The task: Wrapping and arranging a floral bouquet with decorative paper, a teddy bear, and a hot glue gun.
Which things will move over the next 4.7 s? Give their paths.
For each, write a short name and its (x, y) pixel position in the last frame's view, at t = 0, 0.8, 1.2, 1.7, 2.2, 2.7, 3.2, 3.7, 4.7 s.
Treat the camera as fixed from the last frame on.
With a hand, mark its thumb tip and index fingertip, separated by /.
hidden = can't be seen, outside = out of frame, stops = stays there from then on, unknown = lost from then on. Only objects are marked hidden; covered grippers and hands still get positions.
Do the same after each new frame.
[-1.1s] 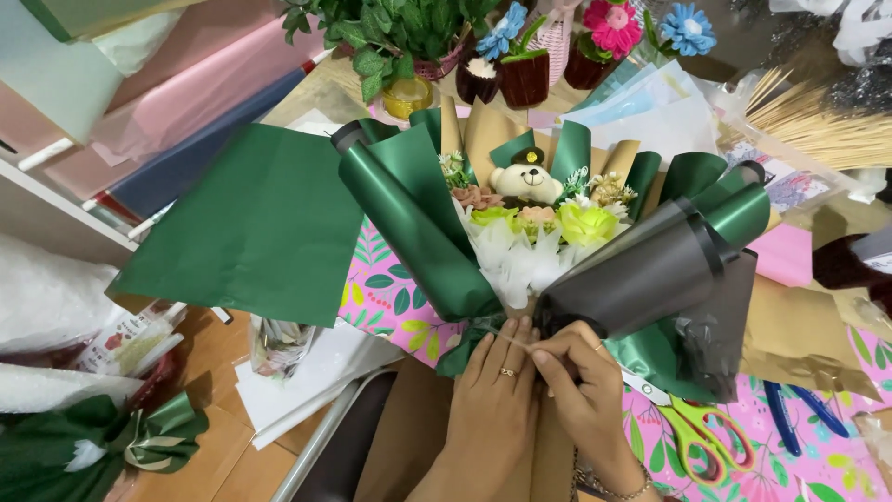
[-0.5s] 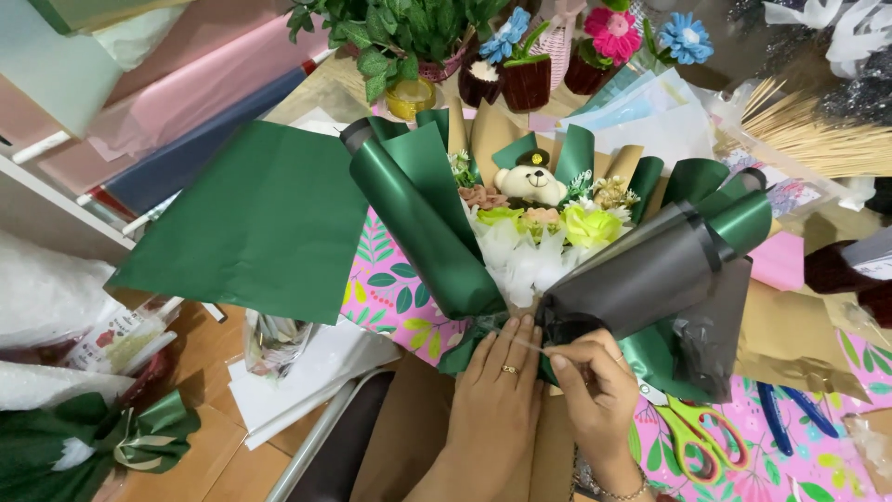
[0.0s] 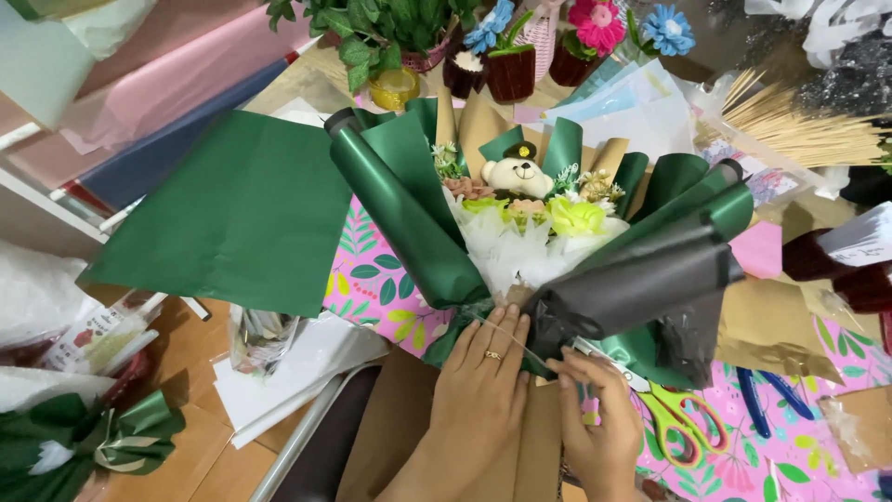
teddy bear bouquet in green wrapping: (519, 240) (524, 240) (522, 239) (512, 236) (525, 232) (521, 234) (517, 234) (516, 157) (493, 204)
translucent black wrapping sheet: (641, 283) (672, 310) (672, 329) (842, 389) outside (710, 284) stops
strip of clear tape: (513, 339) (538, 336) (568, 306) (568, 306) (568, 306) hidden hidden hidden hidden
left hand: (523, 368)/(529, 318) (542, 367)/(528, 306) (536, 298)/(514, 317) (480, 303)/(496, 314) (526, 338)/(528, 310) (504, 360)/(480, 313) (462, 337)/(445, 312) (453, 309)/(425, 248) (506, 352)/(486, 300)
right hand: (570, 377)/(565, 361) (617, 332)/(629, 320) (679, 335)/(696, 352) outside (795, 342)/(785, 330) (549, 363)/(547, 326) (558, 362)/(569, 333) (544, 334)/(574, 281) (526, 318)/(518, 280)

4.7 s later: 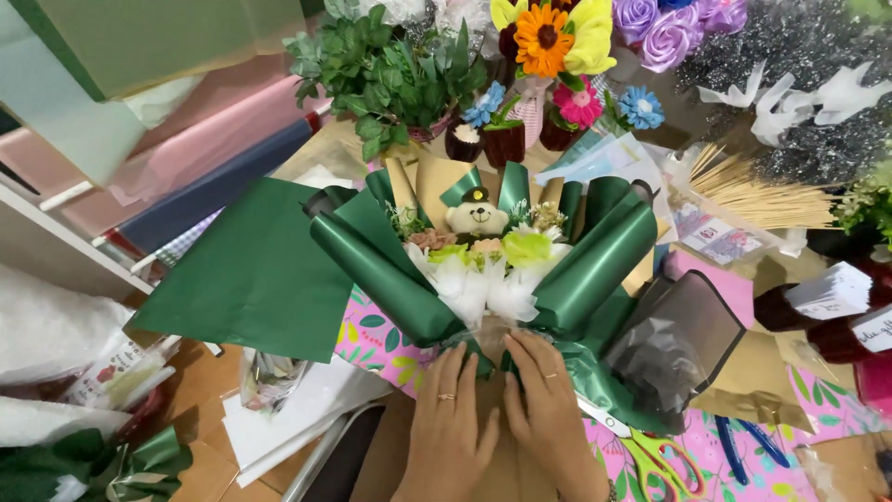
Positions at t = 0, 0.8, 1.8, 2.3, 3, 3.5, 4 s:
blue hot glue gun: outside outside outside outside outside (648, 444) (608, 498)
left hand: (495, 404)/(477, 356) (490, 381)/(473, 335) (522, 405)/(524, 374) (530, 410)/(535, 379) (539, 414)/(531, 365) (518, 388)/(540, 364) (578, 425)/(564, 431)
right hand: (512, 374)/(506, 339) (741, 454)/(729, 419) outside outside/(887, 486) outside/(798, 497) (623, 438)/(608, 428) (620, 480)/(611, 480)

